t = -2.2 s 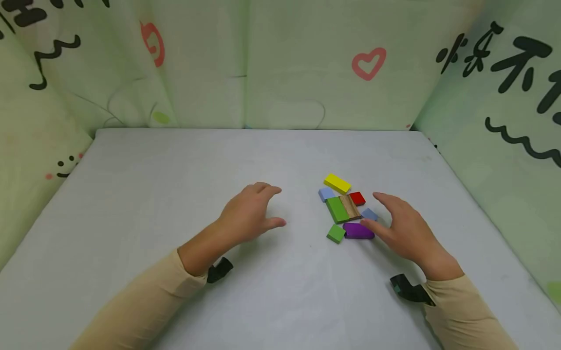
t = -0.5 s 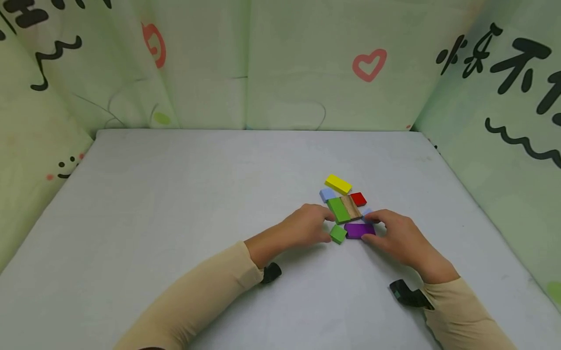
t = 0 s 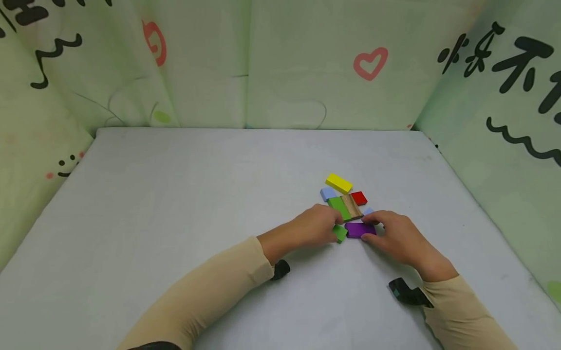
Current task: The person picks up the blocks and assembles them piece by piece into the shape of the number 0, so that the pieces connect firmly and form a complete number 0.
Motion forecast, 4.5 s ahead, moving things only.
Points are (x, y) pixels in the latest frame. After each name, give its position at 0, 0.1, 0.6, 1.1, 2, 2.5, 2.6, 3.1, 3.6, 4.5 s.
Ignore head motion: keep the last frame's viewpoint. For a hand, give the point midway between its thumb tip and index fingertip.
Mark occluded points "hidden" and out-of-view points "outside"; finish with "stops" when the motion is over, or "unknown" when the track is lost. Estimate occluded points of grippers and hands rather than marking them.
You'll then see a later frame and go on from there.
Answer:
purple rectangular block: (359, 229) (360, 230) (360, 231) (360, 235) (356, 247) (355, 250) (355, 249) (347, 253) (336, 252) (330, 251)
small green square block: (339, 233) (339, 234) (339, 232) (336, 231) (335, 232) (334, 233) (332, 234) (324, 234) (319, 235) (316, 235)
left hand: (346, 230) (346, 229) (344, 225) (341, 226) (340, 230) (337, 231) (336, 231) (329, 233) (324, 234) (319, 234)
right hand: (369, 228) (369, 228) (368, 229) (368, 235) (364, 246) (363, 248) (363, 248) (355, 252) (346, 251) (338, 250)

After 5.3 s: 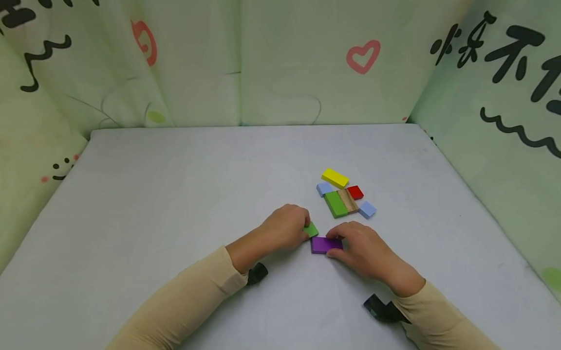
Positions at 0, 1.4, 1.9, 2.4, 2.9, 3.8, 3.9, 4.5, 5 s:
light blue square block: (367, 210) (367, 210) (367, 209) (367, 209) (370, 211) (364, 215) (362, 215) (347, 212) (337, 210)
long green block: (336, 204) (336, 204) (336, 204) (336, 204) (336, 204) (336, 204) (335, 206) (324, 207) (320, 207)
natural wood block: (348, 200) (348, 200) (348, 200) (348, 200) (348, 200) (348, 200) (346, 200) (338, 196) (335, 194)
left hand: (315, 229) (321, 237) stops
right hand: (334, 245) (334, 244) (356, 222) (372, 208) (372, 209) (372, 214) (370, 214) (355, 212) (347, 209)

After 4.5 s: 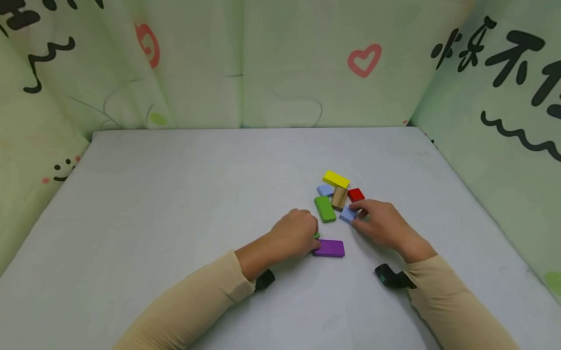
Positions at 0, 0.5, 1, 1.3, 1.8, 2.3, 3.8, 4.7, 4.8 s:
light blue square block: (348, 215) (338, 212) (342, 217) (344, 220) (347, 226) (346, 229) (344, 233) stops
right hand: (356, 215) (348, 212) (351, 215) (353, 218) (356, 224) (355, 228) (353, 233) (347, 238) (347, 239)

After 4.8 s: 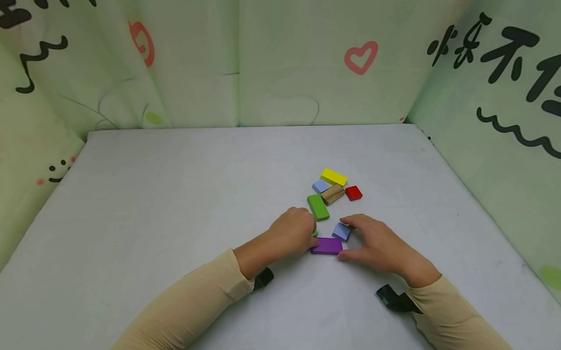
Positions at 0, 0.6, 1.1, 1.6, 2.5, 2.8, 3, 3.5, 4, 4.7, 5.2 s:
long green block: (318, 207) (318, 207) (318, 207) (318, 207) (317, 207) (317, 207) (316, 207) (320, 209) (331, 207) (340, 208) (343, 210)
natural wood block: (333, 194) (333, 194) (333, 194) (333, 194) (324, 188) stops
right hand: (345, 236) (346, 235) (348, 234) (352, 216) (327, 204) (326, 204) (325, 203) (327, 204) (339, 204) (348, 206) (351, 207)

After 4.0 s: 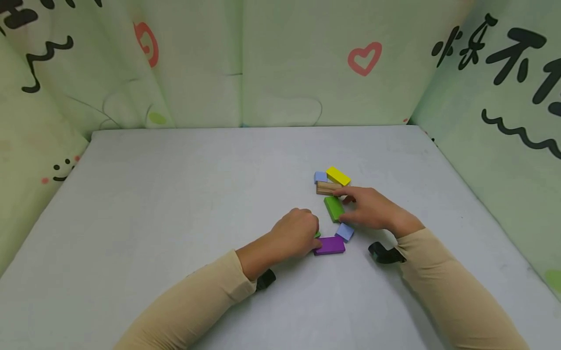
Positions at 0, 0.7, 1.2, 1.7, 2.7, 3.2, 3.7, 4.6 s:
long green block: (334, 208) (342, 209) (346, 211) stops
right hand: (341, 205) (351, 207) (354, 209) (355, 211) (355, 210) (361, 202) (365, 195) (364, 191)

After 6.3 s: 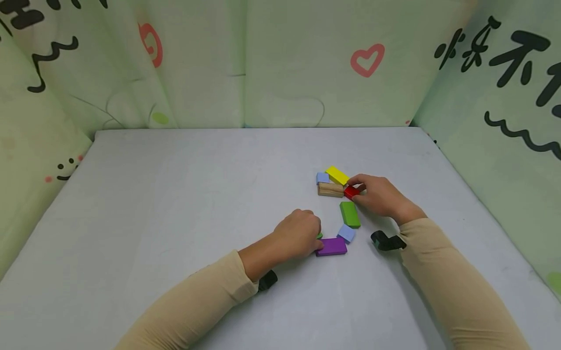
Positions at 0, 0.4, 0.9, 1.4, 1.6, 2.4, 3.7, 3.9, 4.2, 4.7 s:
natural wood block: (330, 190) (324, 189) (317, 190) (310, 190) stops
red square block: (352, 193) (344, 189) (336, 187) (329, 185) (330, 185) (332, 186) (339, 189) stops
yellow rectangular block: (337, 176) (331, 172) (328, 167) stops
right hand: (356, 191) (349, 188) (341, 185) (336, 183) (335, 183) (338, 185) (343, 187) stops

